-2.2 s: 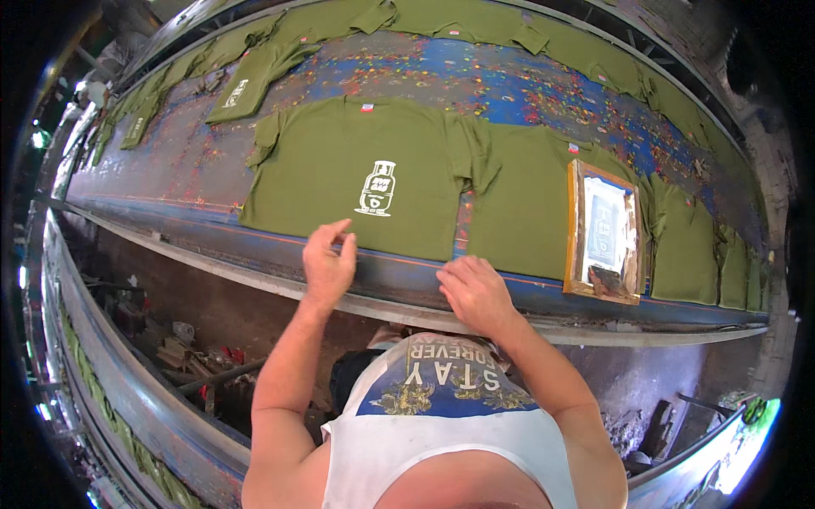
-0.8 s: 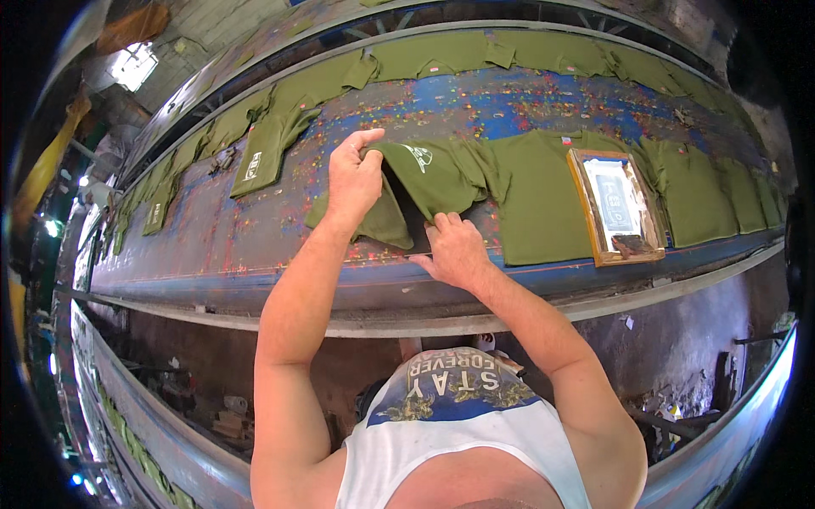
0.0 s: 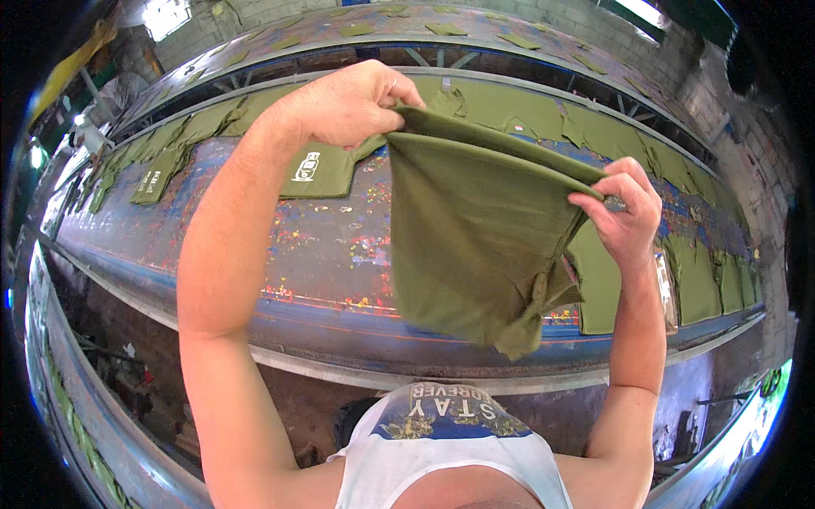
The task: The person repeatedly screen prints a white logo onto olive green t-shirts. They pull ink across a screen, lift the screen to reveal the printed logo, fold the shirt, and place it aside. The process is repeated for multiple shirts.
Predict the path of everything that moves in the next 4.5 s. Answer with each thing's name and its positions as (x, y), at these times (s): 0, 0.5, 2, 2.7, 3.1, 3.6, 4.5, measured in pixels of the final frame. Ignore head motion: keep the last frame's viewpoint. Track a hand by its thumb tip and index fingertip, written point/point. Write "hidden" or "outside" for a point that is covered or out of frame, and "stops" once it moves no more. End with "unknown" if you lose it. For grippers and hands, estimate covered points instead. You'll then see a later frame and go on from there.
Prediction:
olive green t-shirt with white logo: (478, 229) (417, 113) (382, 160) stops
left hand: (391, 125)/(415, 122) (347, 70)/(356, 58) (342, 256)/(332, 242) (687, 506)/(692, 508) unknown
right hand: (566, 199)/(594, 193) (479, 91)/(481, 73) (460, 319)/(459, 303) (615, 401)/(618, 394) (638, 403)/(644, 396) (660, 371)/(661, 366) (658, 337)/(660, 324)

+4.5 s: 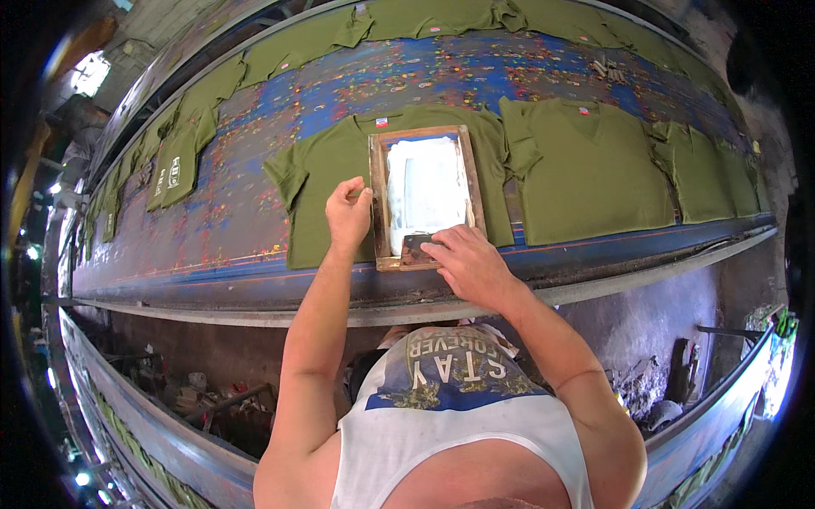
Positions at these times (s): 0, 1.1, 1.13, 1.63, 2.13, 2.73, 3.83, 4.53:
small wooden squeegee: (423, 248) (426, 221) (426, 230) (424, 161) (427, 247) (421, 208) (426, 244) (436, 267)
left hand: (368, 191)/(359, 179) (387, 205)/(381, 191) (387, 205)/(382, 191) (382, 207)/(376, 194) (378, 210)/(373, 197) (378, 210)/(373, 199) (388, 226)/(377, 199) (384, 229)/(385, 208)
right hand: (443, 269)/(429, 248) (451, 227)/(432, 217) (452, 238)/(432, 227) (446, 161)/(429, 152) (450, 255)/(430, 246) (447, 220)/(428, 209) (446, 258)/(426, 247) (488, 218)/(490, 202)

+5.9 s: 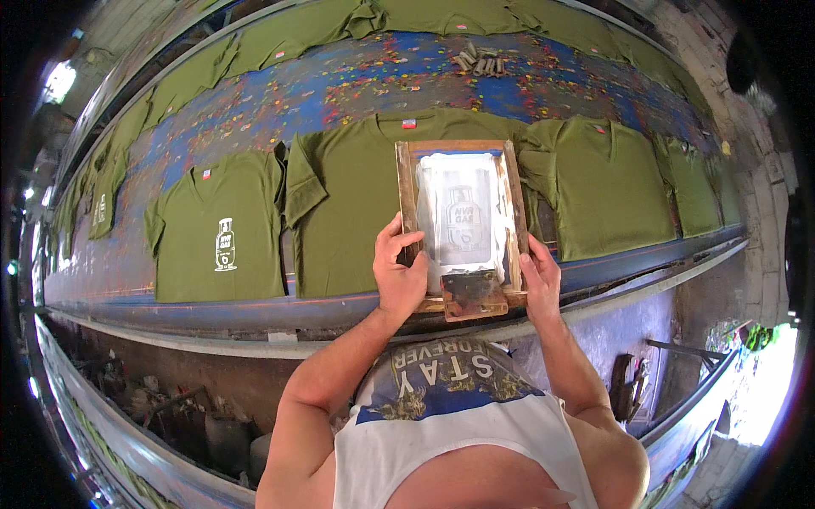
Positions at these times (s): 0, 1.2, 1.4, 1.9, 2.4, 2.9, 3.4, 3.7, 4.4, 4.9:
small wooden squeegee: (474, 294) (467, 292) (466, 290) (467, 274) (465, 272) (457, 167) (464, 280) (461, 219) (466, 281) (459, 190)
left hand: (420, 254)/(421, 236) (414, 252)/(411, 242) (414, 252)/(412, 243) (415, 247)/(408, 232) (407, 242)/(395, 214) (411, 243)/(387, 210) stops
right hand: (522, 255)/(521, 235) (512, 261)/(522, 232) (493, 309)/(484, 281) (496, 287)/(478, 268) (486, 289)/(467, 269) (483, 176)/(462, 162) (487, 291)/(464, 276) (486, 217)/(468, 208) (489, 281)/(470, 273) (479, 195)/(456, 185)

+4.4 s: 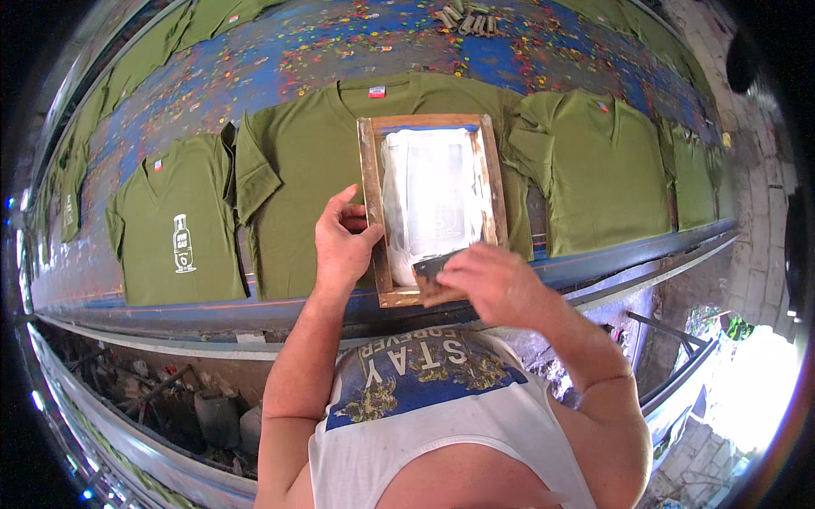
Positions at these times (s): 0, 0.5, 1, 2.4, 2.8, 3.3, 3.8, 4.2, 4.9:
small wooden squeegee: (441, 277) (434, 171) (436, 276) (443, 278) stops
left hand: (380, 229)/(356, 190) (381, 223)/(356, 187) (382, 214)/(360, 180) (266, 342)/(265, 324) (227, 363)/(232, 334) (277, 403)/(285, 361) (289, 387)/(289, 368) (176, 320)/(171, 304) (190, 272)/(180, 253)
right hand: (467, 279)/(445, 271) (459, 178)/(431, 166) (448, 301)/(433, 281) (172, 437)/(157, 437) (194, 436)/(169, 437) (214, 466)/(200, 471) (207, 473)/(190, 471) (217, 314)/(212, 313) (240, 270)/(225, 267)

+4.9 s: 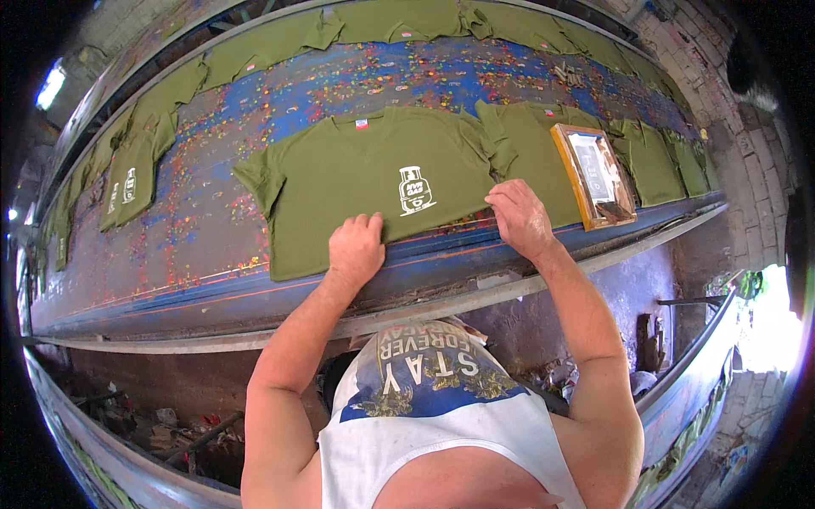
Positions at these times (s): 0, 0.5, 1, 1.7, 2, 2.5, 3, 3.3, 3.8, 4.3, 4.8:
olive green t-shirt: (376, 181) (399, 170) (393, 151) (356, 181) (356, 106) (331, 44) (339, 75) stops
left hand: (381, 241)/(378, 217) (360, 159)/(366, 125) (344, 99)/(341, 74) (243, 126)/(245, 133) (271, 56)/(278, 58) (282, 79)/(281, 69) (295, 142)/(292, 126) (296, 152)/(283, 138) (310, 167)/(287, 153) (286, 186)/(265, 172) (270, 221)/(256, 227)
right hand: (499, 211)/(492, 205) (447, 244)/(434, 227) (390, 219)/(405, 211) (460, 103)/(482, 83) (422, 32)/(412, 16) (390, 58)/(383, 53) (389, 120)/(383, 117) (389, 141)/(382, 130) (409, 223)/(401, 206) (486, 255)/(483, 241) (628, 304)/(629, 297)

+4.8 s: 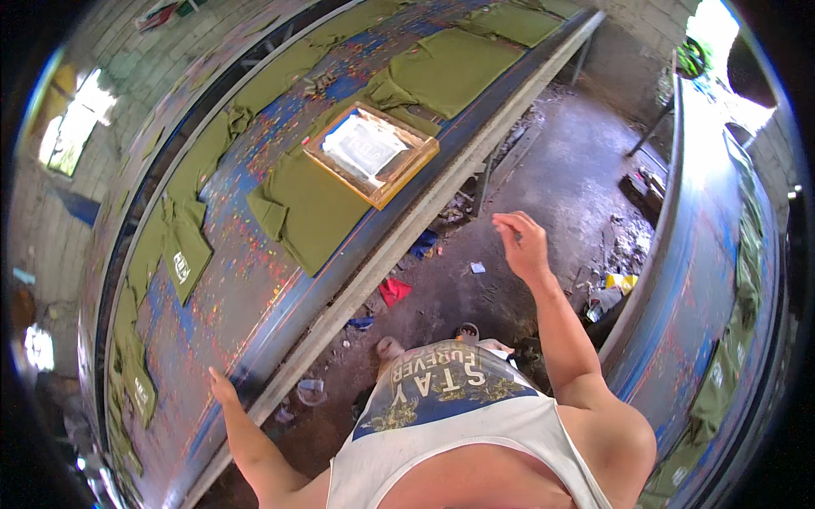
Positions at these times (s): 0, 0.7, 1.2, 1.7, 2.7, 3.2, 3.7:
small wooden squeegee: (397, 168) (397, 168) (385, 164) (346, 143) (374, 155) (363, 145) (352, 141)
left hand: (211, 364)/(213, 371) (311, 212)/(309, 208) (348, 193)/(338, 196) (341, 199)/(334, 206) (352, 197)/(343, 201) (350, 197)/(343, 199) (357, 200)/(338, 190)
right hand: (499, 225)/(493, 217) (443, 183)/(438, 172) (401, 159)/(385, 161) (361, 140)/(344, 146) (397, 152)/(378, 158) (380, 137)/(367, 142) (374, 135)/(355, 142)

